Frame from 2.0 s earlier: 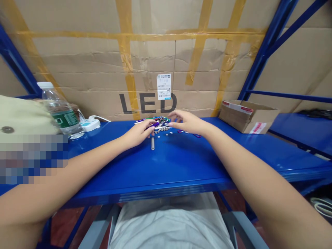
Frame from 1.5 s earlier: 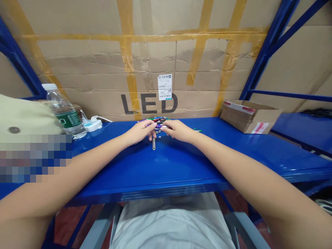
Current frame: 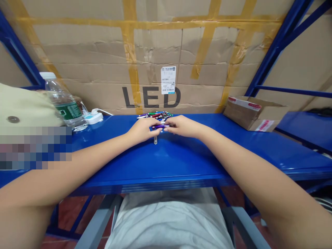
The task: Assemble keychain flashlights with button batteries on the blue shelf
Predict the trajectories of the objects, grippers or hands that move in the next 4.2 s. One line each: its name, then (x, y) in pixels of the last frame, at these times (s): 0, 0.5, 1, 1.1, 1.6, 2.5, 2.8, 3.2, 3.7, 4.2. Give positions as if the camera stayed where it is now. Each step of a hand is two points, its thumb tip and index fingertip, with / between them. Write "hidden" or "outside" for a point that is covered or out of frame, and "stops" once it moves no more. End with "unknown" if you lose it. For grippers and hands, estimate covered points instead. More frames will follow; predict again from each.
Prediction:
purple keychain flashlight: (158, 127) (158, 126) (158, 127) (158, 127) (160, 129) (158, 127) (156, 121) stops
purple carabiner clip: (203, 131) (203, 131) (203, 131) (203, 131) (203, 131) (182, 122) (169, 129) (164, 124) (164, 120) (163, 119)
left hand: (161, 129)/(163, 127) (161, 129)/(162, 126) (160, 130)/(162, 126) (160, 130)/(162, 126) (161, 131)/(162, 127) (160, 129)/(163, 125) (158, 121)/(158, 124) (160, 122)/(157, 124) (158, 122)/(156, 123) (161, 121)/(156, 128)
right hand: (165, 129)/(167, 130) (195, 134)/(200, 134) (196, 132)/(199, 133) (195, 131)/(198, 131) (199, 130)/(198, 130) (183, 125)/(179, 119) (169, 128)/(170, 124) (163, 125)/(163, 124) (164, 122)/(165, 128) (163, 124)/(164, 127)

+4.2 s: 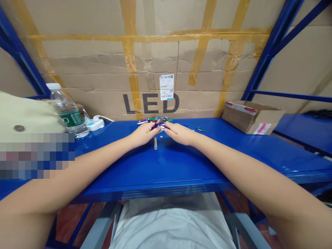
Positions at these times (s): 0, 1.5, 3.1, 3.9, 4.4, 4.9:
purple keychain flashlight: (155, 126) (158, 121) (144, 121) stops
green keychain flashlight: hidden hidden (135, 137) (135, 138) (136, 125) (133, 112)
left hand: (161, 127)/(156, 134) (157, 127)/(146, 129) (155, 114)/(153, 114) (139, 137)/(137, 138) (141, 126)/(140, 126) (135, 113)/(136, 111)
right hand: (163, 129)/(163, 132) (164, 125)/(165, 126) (180, 125)/(179, 126) (173, 131)/(166, 132) (173, 131)/(169, 133) (176, 130)/(170, 130)

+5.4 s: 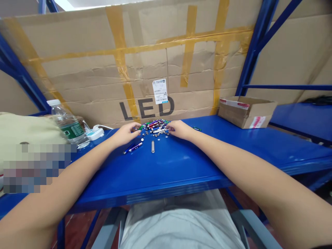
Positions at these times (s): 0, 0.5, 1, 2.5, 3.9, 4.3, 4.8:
green keychain flashlight: (140, 128) (155, 132) (157, 134) (152, 133) stops
silver button battery: (167, 129) (161, 128) (159, 129) hidden hidden hidden hidden
left hand: (141, 131)/(142, 128) (156, 137)/(156, 133) (158, 138)/(158, 134) (154, 137)/(155, 134) stops
right hand: (170, 130)/(166, 130) (163, 129)/(159, 124) (162, 130)/(155, 127) (167, 124)/(160, 121) (156, 133)/(156, 135) (157, 136)/(157, 136) (167, 133)/(168, 133)

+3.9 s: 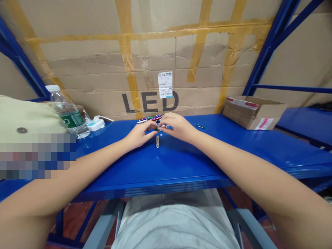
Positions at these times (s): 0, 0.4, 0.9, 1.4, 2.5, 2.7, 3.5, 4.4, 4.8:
green keychain flashlight: (155, 129) (155, 129) (155, 129) (155, 130) (156, 130) (155, 129) (156, 129) (160, 126) (165, 128)
silver button battery: hidden hidden hidden (170, 132) (163, 123) (167, 126) (160, 127) hidden hidden
left hand: (157, 132)/(158, 129) (155, 131)/(158, 128) (155, 131)/(157, 128) (157, 133)/(158, 130) (157, 133)/(158, 130) (156, 132)/(158, 128) (157, 132)/(159, 129) (155, 124)/(155, 124) (146, 134)/(146, 134)
right hand: (159, 128)/(160, 130) (161, 131)/(160, 131) (170, 129)/(170, 129) (170, 134)/(171, 134) (164, 123)/(164, 124) (170, 128)/(167, 129) (161, 126)/(160, 128) (162, 122)/(163, 121) (166, 125)/(165, 123)

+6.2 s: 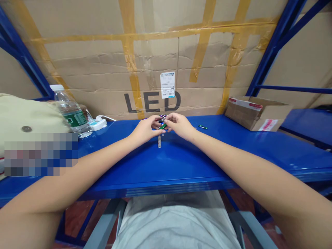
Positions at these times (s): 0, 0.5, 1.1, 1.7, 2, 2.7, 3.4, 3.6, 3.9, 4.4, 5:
green keychain flashlight: (162, 127) (157, 125) (158, 128) (158, 126) (158, 125) (158, 127) (152, 122) (153, 125) (153, 126) (155, 127) (157, 128)
green carabiner clip: (203, 127) (203, 127) (203, 127) (203, 127) (203, 127) (203, 127) (203, 127) (203, 127) (184, 120) (172, 125) (172, 133)
left hand: (164, 132)/(164, 120) (160, 129)/(161, 128) (159, 129)/(161, 130) (158, 128)/(158, 131) (157, 127)/(160, 125) (157, 129)/(159, 128) (154, 124)/(154, 121) (155, 126)/(155, 123) (155, 128)/(157, 124) (157, 129)/(158, 123) (157, 129)/(157, 128)
right hand: (164, 121)/(166, 122) (168, 121)/(169, 122) (170, 128)/(170, 130) (169, 125)/(169, 130) (167, 122)/(169, 130) (164, 122)/(169, 133) (201, 124)/(201, 124) (201, 128)/(203, 130) (184, 121)/(184, 122) (170, 123)/(169, 123) (175, 133)/(171, 131)

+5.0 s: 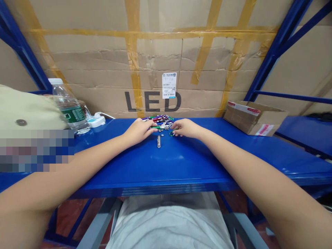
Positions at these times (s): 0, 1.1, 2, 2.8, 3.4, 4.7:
green keychain flashlight: (157, 127) (161, 127) (161, 126) (162, 124) (163, 123) (175, 121)
green carabiner clip: (173, 133) (166, 127) (170, 126) hidden hidden hidden
left hand: (157, 129)/(157, 128) (161, 127)/(163, 128) (158, 125)/(159, 129) (158, 123)/(159, 130) (158, 122)/(158, 130) (138, 120)/(136, 123)
right hand: (174, 133)/(171, 131) (167, 130)/(170, 134) (171, 127)/(171, 131) (169, 125)/(172, 131) (168, 125)/(172, 128) (179, 119)/(180, 123)

